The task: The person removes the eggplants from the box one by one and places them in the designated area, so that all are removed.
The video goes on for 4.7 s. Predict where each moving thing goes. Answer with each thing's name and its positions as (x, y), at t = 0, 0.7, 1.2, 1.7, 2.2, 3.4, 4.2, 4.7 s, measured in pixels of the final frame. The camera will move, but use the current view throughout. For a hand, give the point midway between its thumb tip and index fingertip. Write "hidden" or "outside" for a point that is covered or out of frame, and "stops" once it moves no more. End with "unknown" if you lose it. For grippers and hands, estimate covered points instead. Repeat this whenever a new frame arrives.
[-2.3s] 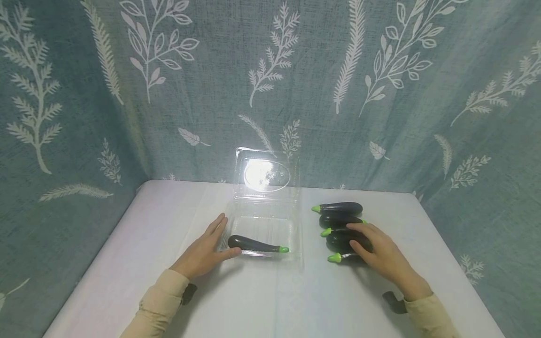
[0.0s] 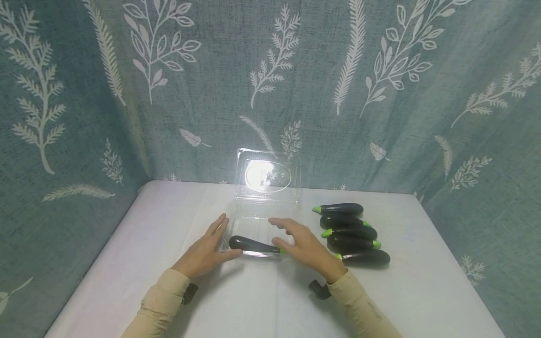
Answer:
dark purple eggplant with green stem: (255, 246) (255, 246) (251, 245) (252, 244) (252, 243) (257, 232) (270, 218) (297, 212)
right hand: (264, 229) (249, 234) (243, 238) (242, 241) (240, 241) (247, 230) (260, 218) (285, 212)

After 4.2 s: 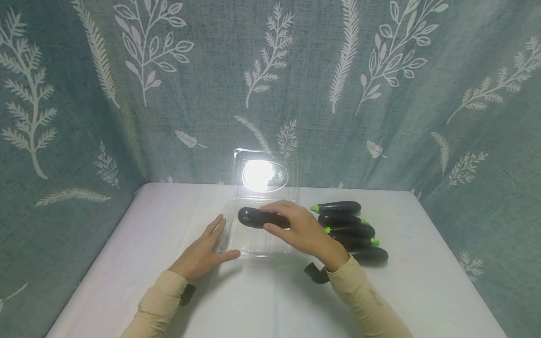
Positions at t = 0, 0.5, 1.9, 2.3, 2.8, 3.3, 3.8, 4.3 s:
dark purple eggplant with green stem: (265, 219) (292, 212) (357, 223) (365, 237) (358, 258) (355, 266) stops
right hand: (256, 218) (281, 212) (348, 225) (354, 239) (348, 257) (345, 264) stops

